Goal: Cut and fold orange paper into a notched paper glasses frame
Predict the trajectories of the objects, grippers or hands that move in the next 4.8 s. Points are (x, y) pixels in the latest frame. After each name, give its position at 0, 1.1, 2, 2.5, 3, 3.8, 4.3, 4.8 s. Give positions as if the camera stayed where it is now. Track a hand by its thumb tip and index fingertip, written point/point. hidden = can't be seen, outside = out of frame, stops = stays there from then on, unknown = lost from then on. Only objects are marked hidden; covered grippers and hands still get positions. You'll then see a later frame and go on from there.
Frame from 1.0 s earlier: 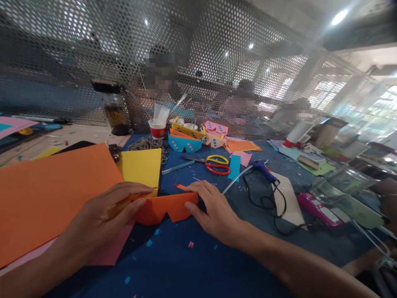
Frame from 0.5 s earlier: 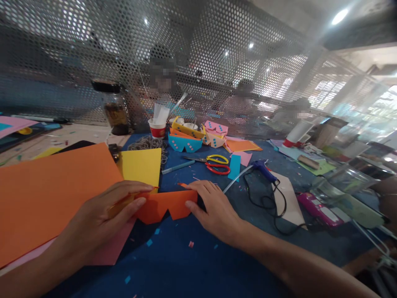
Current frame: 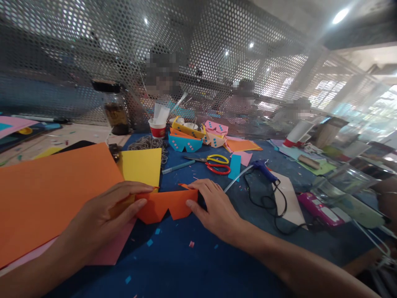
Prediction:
orange paper glasses frame: (167, 204) (167, 204) (168, 206) (168, 207) (165, 209) (162, 215) stops
left hand: (147, 199)/(150, 191) (146, 198)/(150, 193) (147, 201)/(149, 196) (146, 197)/(151, 193) (176, 182)/(174, 187) (175, 191)/(172, 194) stops
right hand: (187, 200)/(186, 189) (187, 200)/(185, 189) (188, 200)/(185, 190) (187, 200)/(181, 195) (187, 201)/(181, 196) (185, 205)/(180, 198) stops

